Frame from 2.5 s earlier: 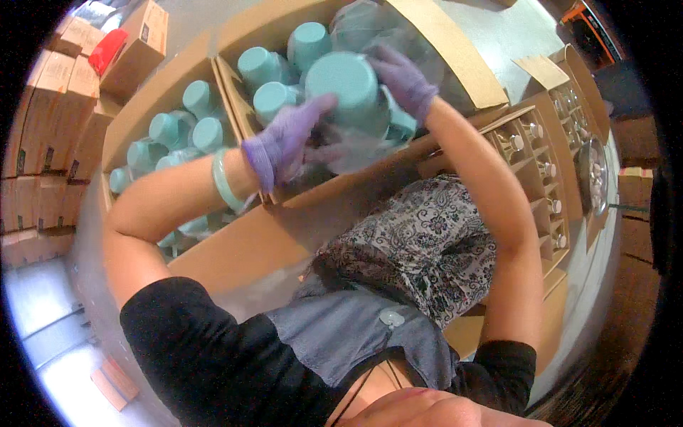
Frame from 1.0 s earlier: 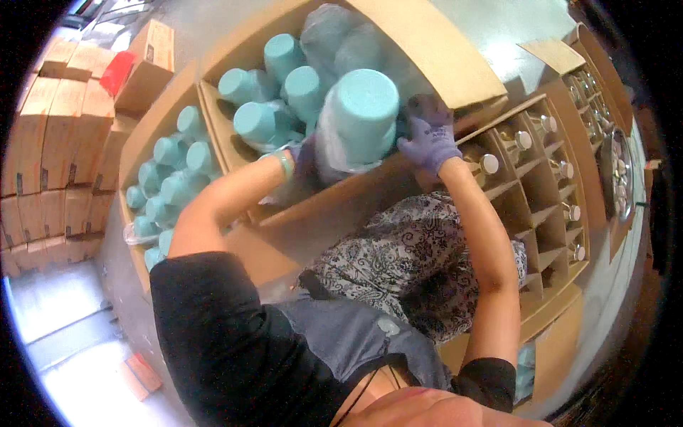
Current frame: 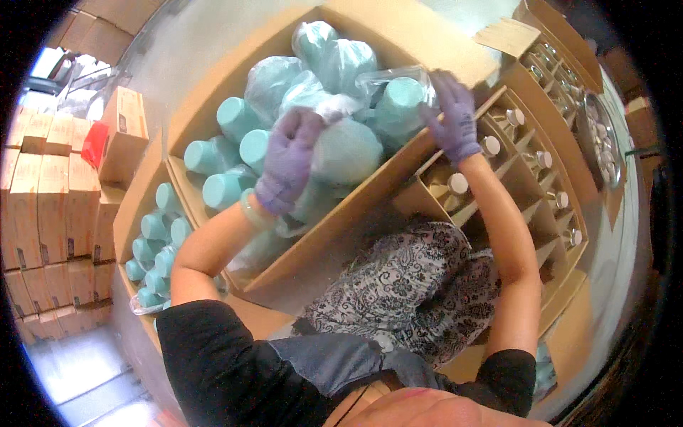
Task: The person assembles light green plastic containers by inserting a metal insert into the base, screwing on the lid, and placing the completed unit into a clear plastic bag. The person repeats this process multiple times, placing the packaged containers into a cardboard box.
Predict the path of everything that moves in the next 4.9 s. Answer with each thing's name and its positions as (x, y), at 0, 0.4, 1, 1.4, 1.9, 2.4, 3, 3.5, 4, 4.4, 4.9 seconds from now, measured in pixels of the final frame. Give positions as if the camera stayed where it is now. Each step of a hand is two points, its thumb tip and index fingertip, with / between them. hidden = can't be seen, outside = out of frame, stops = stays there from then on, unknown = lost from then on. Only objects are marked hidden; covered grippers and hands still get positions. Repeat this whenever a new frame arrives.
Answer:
light green container body: (346, 153) (380, 283) (502, 302) (517, 293) (450, 297) (458, 296) (440, 297) (446, 290) (454, 298) stops
light green screw-on lid: hidden hidden hidden hidden (492, 325) (538, 393) (536, 335) (599, 298) (549, 250) (565, 295) (565, 295)
clear plastic bag: (337, 130) (418, 405) outside (446, 386) (475, 236) (536, 214) (452, 339) (453, 373) stops
shiny silver insert: (448, 189) (448, 189) hidden hidden hidden hidden hidden hidden hidden (500, 169) (612, 211)
cardboard box flap: (427, 41) (453, 36) (432, 19) (420, 12) stops
right hand: (422, 102)/(433, 73) (422, 119)/(444, 16) (519, 358)/(559, 334) outside/(544, 411) (409, 400)/(414, 397) (578, 217)/(558, 194) (440, 352)/(443, 343) (571, 254)/(558, 222) (563, 252)/(562, 249) (523, 219)/(513, 207) (636, 215)/(616, 158)

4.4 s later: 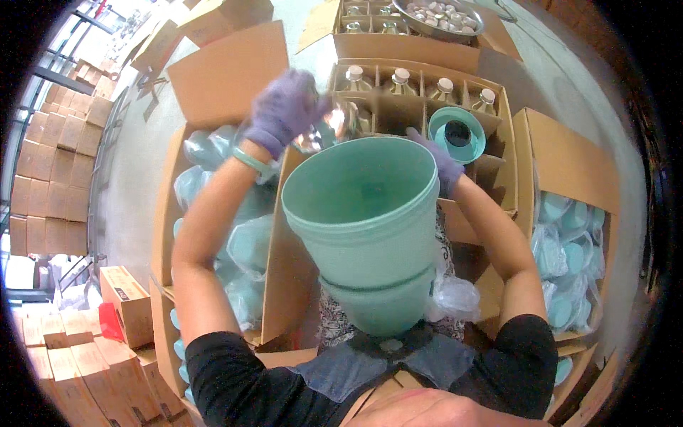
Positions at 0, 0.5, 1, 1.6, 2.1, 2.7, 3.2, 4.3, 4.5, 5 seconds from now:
light green container body: (368, 240) (368, 240) (362, 237) (371, 232) (382, 243) (378, 244) (377, 253) (387, 248) (383, 248) (391, 248)
light green screw-on lid: (457, 135) (457, 135) (451, 134) (432, 105) (358, 153) (346, 168) (352, 150) (388, 165) (371, 160) (389, 175)
shiny silver insert: (326, 126) (332, 55) (350, 187) (361, 182) hidden hidden hidden hidden hidden hidden
left hand: (323, 104)/(306, 92) (276, 91)/(238, 13) (284, 174)/(286, 145) (344, 64)/(353, 62) (268, 139)/(322, 91) (258, 164)/(314, 105) (251, 135)/(318, 95) (337, 179)/(345, 134) (367, 237)/(340, 126) (385, 226)/(369, 144)
right hand: (404, 134)/(399, 134) (380, 19)/(342, 21) (452, 110)/(434, 100) (454, 103)/(461, 89) (399, 136)/(366, 122) (408, 163)/(370, 139) (415, 125)/(378, 116) (447, 134)/(387, 125) (433, 214)/(393, 97) (417, 217)/(398, 137)

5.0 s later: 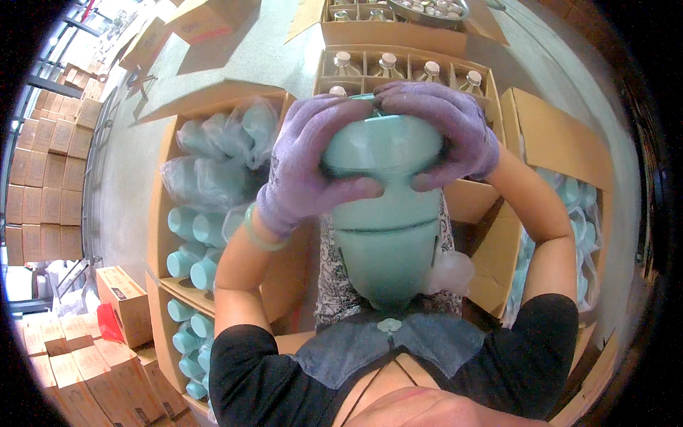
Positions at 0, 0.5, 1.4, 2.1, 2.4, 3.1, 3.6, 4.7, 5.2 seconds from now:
light green container body: (386, 219) (393, 215) (386, 215) (382, 221) (395, 213) (421, 216) (416, 214) (393, 220) (395, 227)
light green screw-on lid: (382, 137) (384, 126) (392, 128) (371, 139) (381, 134) (394, 145) (406, 133) (390, 133) (395, 137)
left hand: (380, 188)/(362, 108) (312, 111)/(345, 96) (383, 178)/(360, 94) (300, 166)/(332, 125) (330, 195)/(323, 110) (371, 217)/(363, 140) (381, 217)/(363, 139) (303, 103)/(352, 94) (333, 123)/(353, 100)
right hand: (410, 180)/(389, 102) (455, 102)/(418, 108) (434, 172)/(406, 100) (439, 154)/(400, 107) (426, 109)/(375, 61) (332, 146)/(306, 138) (350, 156)/(307, 161) (450, 105)/(399, 102) (433, 110)/(388, 105)

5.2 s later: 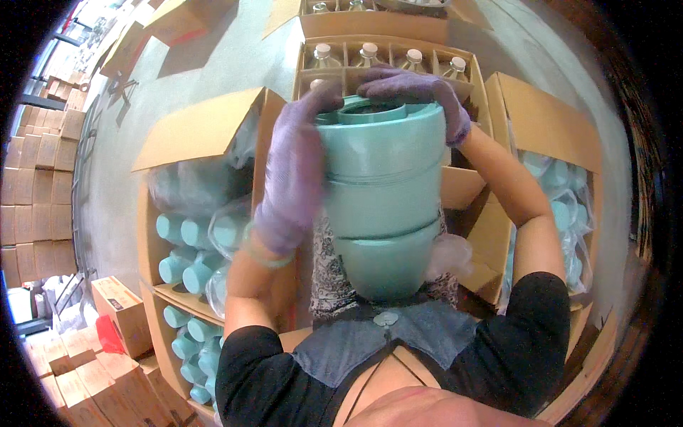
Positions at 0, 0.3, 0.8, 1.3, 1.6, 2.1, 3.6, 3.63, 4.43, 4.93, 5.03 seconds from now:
light green container body: (384, 219) (366, 221) (372, 230) (384, 223) (373, 227) (387, 216) (366, 221) (369, 223) (409, 281) (383, 258) (383, 236)
light green screw-on lid: (379, 128) (360, 123) (365, 140) (375, 131) (359, 137) (367, 127) (355, 134) (357, 135) (417, 165) (370, 161) (373, 140)
clear plastic bag: (450, 256) (450, 256) (450, 256) (450, 256) (450, 256) (450, 256) (450, 256) (450, 256) (450, 256) (461, 131) (426, 42)
left hand: (313, 117)/(334, 93) (327, 186)/(317, 97) (343, 149)/(340, 100) (298, 113)/(336, 94) (316, 104)/(350, 91) (275, 90)/(325, 81) (331, 87)/(370, 66) (334, 87)/(373, 65) (341, 148)/(356, 89) (298, 158)/(318, 111) (311, 128)/(334, 89)
right hand: (417, 98)/(370, 96) (400, 152)/(358, 68) (390, 175)/(358, 108) (443, 93)/(384, 96) (406, 115)/(372, 108) (449, 118)/(377, 101) (359, 131)/(335, 103) (370, 121)/(345, 99) (421, 128)/(422, 97) (470, 107)/(462, 97) (467, 27)/(456, 26)

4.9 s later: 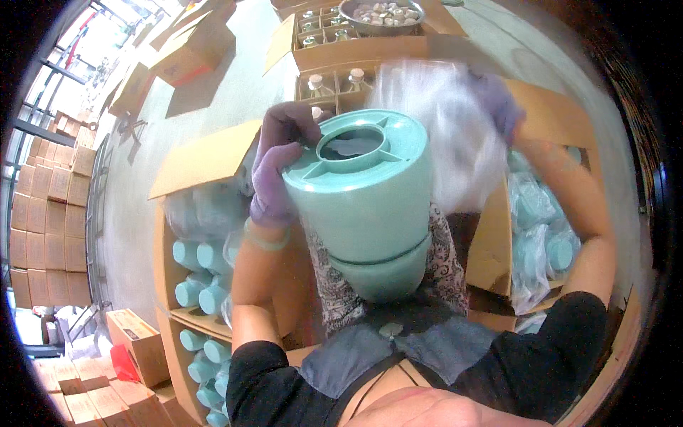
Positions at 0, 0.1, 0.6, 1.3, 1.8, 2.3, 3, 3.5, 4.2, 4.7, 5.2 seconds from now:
light green container body: (370, 224) (371, 210) (348, 154) (348, 154) (348, 154) (338, 203) (166, 243) (178, 228) (217, 236) (223, 258) (224, 254)
light green screw-on lid: (355, 153) (358, 139) (346, 119) (346, 119) (346, 119) (301, 130) hidden hidden hidden hidden hidden
clear plastic bag: (443, 128) (402, 56) (322, 83) (337, 115) (337, 147) (336, 154) (195, 263) (210, 241) (239, 214) (238, 239) (242, 230)
cardboard box flap: (205, 158) (205, 158) (205, 158) (205, 158) (205, 158) (205, 158) hidden hidden (206, 171) (203, 169) (217, 119)
left hand: (296, 152)/(309, 117) (306, 131)/(322, 101) (298, 76)/(266, 47) (323, 128)/(319, 117) (306, 219)/(304, 202) (368, 304)/(346, 257) (97, 268)/(121, 229) (125, 254)/(151, 234) (173, 264)/(190, 253) (178, 297)/(187, 285) (184, 289)/(198, 278)
right hand: (449, 106)/(442, 100) (435, 35)/(427, 37) (352, 56)/(350, 56) (356, 106)/(356, 101) (458, 174)/(449, 168) (417, 233)/(410, 216) (132, 191)/(133, 191) (144, 191)/(145, 191) (263, 190)/(232, 170) (263, 179)/(232, 187) (233, 75)/(234, 66)

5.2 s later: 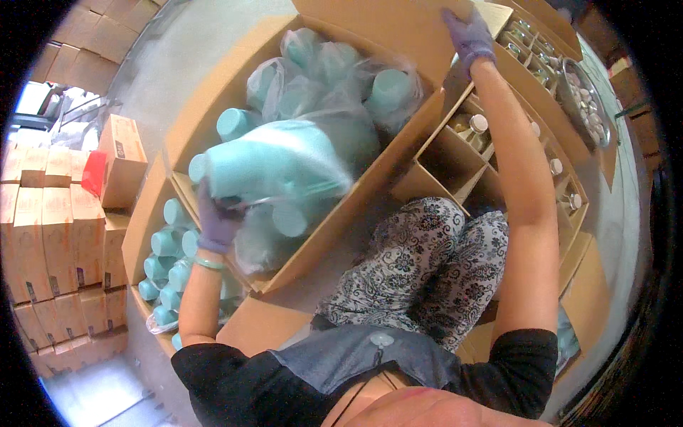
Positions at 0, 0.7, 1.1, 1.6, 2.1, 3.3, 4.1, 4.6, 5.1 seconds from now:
light green container body: (277, 165) (343, 150) (343, 150) (343, 150) hidden hidden hidden hidden hidden
clear plastic bag: (315, 155) (348, 159) (348, 159) (348, 159) hidden hidden hidden hidden hidden
light green container body: (302, 101) (299, 111) (304, 110) (285, 136) (441, 382) (461, 264) (465, 311) (501, 282) (530, 271)
clear plastic bag: (302, 99) (300, 106) (303, 106) (277, 89) (540, 312) (516, 162) (470, 274) (505, 347) hidden
light green screw-on lid: hidden hidden hidden hidden hidden hidden (482, 237) (534, 216) (544, 168)
cardboard box flap: (384, 30) (389, 25) (392, 13) (343, 59) stops
left hand: (207, 179)/(230, 173) (321, 127)/(298, 106) (319, 104)/(313, 95) outside unknown
right hand: (448, 13)/(455, 7) (451, 12)/(466, 7) (452, 14)/(466, 10) (356, 105)/(391, 41) (488, 250)/(523, 222) (420, 358)/(418, 341) (437, 332)/(435, 315) (576, 210)/(558, 180) (554, 208)/(567, 175)

